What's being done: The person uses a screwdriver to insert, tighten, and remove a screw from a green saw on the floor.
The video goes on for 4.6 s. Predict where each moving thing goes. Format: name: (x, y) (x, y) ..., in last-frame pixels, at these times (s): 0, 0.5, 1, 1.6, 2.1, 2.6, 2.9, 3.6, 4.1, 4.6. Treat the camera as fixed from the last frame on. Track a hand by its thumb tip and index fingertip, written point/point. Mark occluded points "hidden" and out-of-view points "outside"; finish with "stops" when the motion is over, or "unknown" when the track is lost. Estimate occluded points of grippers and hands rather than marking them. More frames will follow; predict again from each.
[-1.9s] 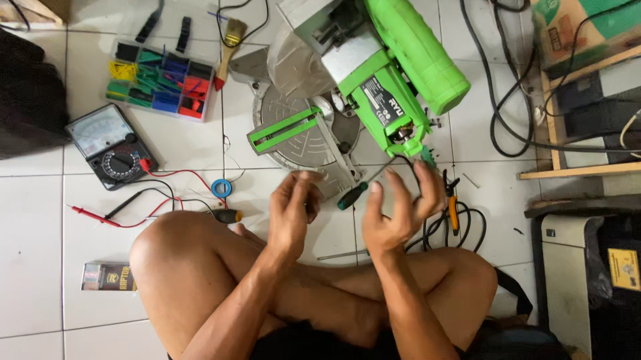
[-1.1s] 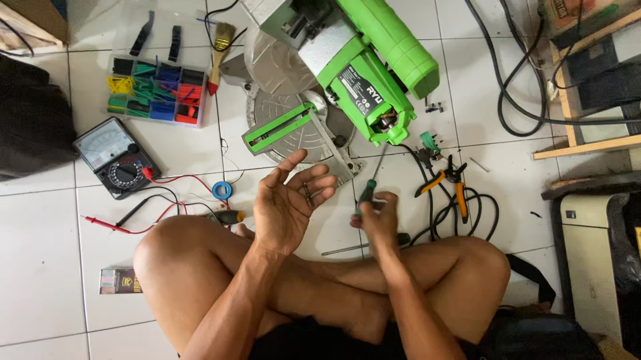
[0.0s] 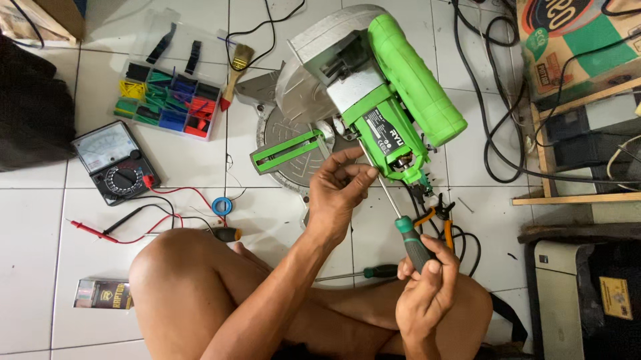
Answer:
left hand: (374, 172)/(364, 154) (377, 171)/(368, 162) (424, 236)/(403, 234) (428, 229)/(402, 237) (428, 241)/(414, 233) (413, 233)/(396, 223) (424, 232)/(407, 234) (421, 229)/(416, 239) (418, 229)/(416, 235) (414, 223)/(428, 214)
right hand: (435, 262)/(423, 242) (418, 255)/(419, 239) (423, 258)/(448, 241) (414, 264)/(438, 257) (421, 266)/(449, 254) (448, 256)/(415, 281) (413, 261)/(444, 253) (428, 260)/(429, 245) (414, 257)/(447, 248) (433, 250)/(436, 237)

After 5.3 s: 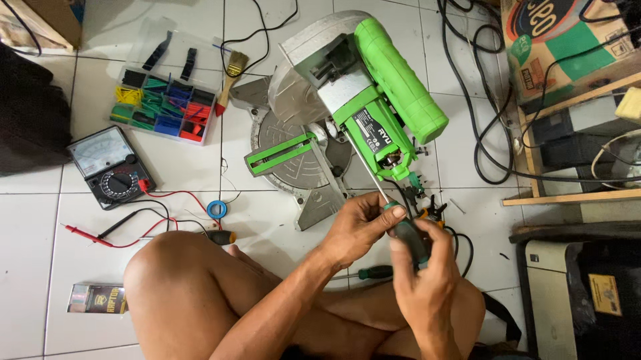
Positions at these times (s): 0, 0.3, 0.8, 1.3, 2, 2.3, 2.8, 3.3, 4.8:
long screwdriver with green and black handle: (388, 201) (390, 202) (395, 200) (392, 200) (382, 198) (394, 195) (406, 200) (399, 202) (399, 200)
green and silver miter saw: (340, 113) (340, 113) (340, 113) (340, 113) (340, 113) (342, 113) (334, 133) (327, 131) (327, 131)
left hand: (402, 211)/(394, 223) (403, 220)/(419, 207) (403, 224)/(400, 216) (401, 212)/(410, 202) (297, 109)/(264, 91) (318, 73)/(282, 70) (302, 110)/(266, 105) (310, 141)/(324, 150) (324, 141)/(317, 157)
right hand: (400, 241)/(420, 224) (430, 225)/(424, 226) (445, 232)/(407, 256) (409, 253)/(423, 259) (424, 233)/(410, 232) (403, 225)/(428, 221) (418, 217)/(442, 217) (408, 221)/(430, 215) (415, 213)/(429, 213)

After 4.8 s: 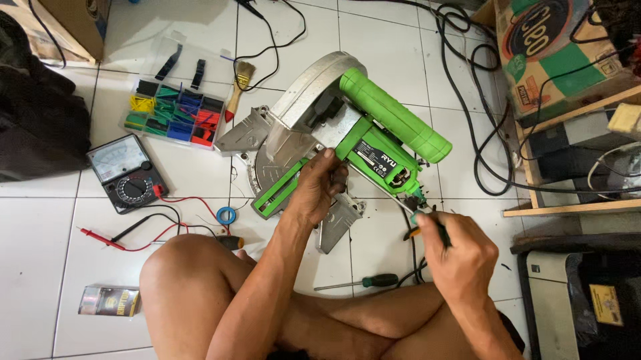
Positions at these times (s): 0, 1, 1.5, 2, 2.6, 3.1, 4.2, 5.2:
long screwdriver with green and black handle: (405, 206) (405, 207) (406, 212) (405, 212) (407, 218) (432, 259) (433, 262) (458, 222)
left hand: (333, 151)/(326, 165) (332, 153)/(335, 163) (322, 176)/(326, 167) (340, 181)/(325, 173) (336, 189)/(338, 178) (353, 218)/(357, 207) (355, 220)/(358, 213) (386, 176)/(363, 146)
right hand: (420, 218)/(433, 219) (409, 222)/(433, 216) (414, 222)/(421, 234) (403, 230)/(432, 215) (412, 235)/(432, 225) (440, 280)/(463, 266) (443, 283)/(465, 267) (466, 245)/(487, 240)

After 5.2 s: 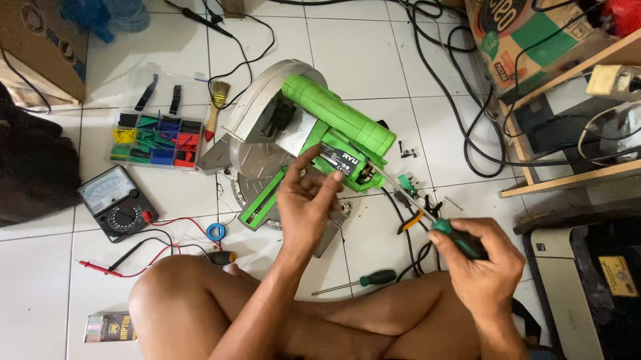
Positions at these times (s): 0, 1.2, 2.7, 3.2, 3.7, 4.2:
long screwdriver with green and black handle: (424, 211) (416, 174) (397, 175) stops
left hand: (339, 174)/(320, 148) (300, 161)/(301, 156) (328, 163)/(308, 158) (307, 152)/(317, 146) (311, 139)/(317, 140) (313, 137)/(324, 134)
right hand: (434, 233)/(454, 225) (420, 191)/(444, 180) (409, 188)/(429, 182) (407, 190)/(429, 185) (405, 206)/(433, 181) (403, 191)/(413, 177)

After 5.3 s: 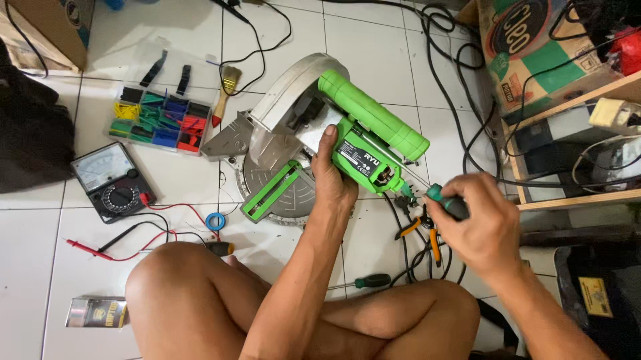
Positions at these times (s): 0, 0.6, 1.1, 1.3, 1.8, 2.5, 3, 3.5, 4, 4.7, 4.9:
right hand: (432, 198)/(449, 190) (425, 195)/(449, 191) (420, 210)/(451, 185) (426, 192)/(452, 180) (421, 194)/(442, 189) (431, 190)/(434, 187) (432, 196)/(430, 196) (430, 197)/(435, 191) (429, 193)/(435, 189) (426, 200)/(443, 180) (436, 182)/(426, 180)

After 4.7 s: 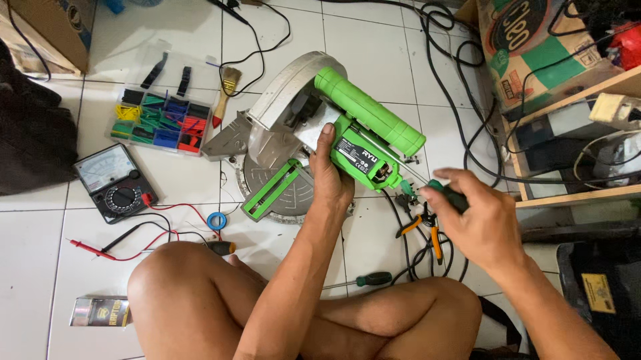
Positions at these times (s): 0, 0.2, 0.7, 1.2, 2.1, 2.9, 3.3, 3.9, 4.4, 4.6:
right hand: (424, 199)/(441, 179) (433, 181)/(424, 179) (432, 189)/(425, 184) (429, 193)/(428, 182) (421, 206)/(440, 179) (431, 191)/(442, 180) (432, 189)/(445, 178) (434, 188)/(431, 193) (429, 185)/(445, 194) (426, 188)/(448, 184)

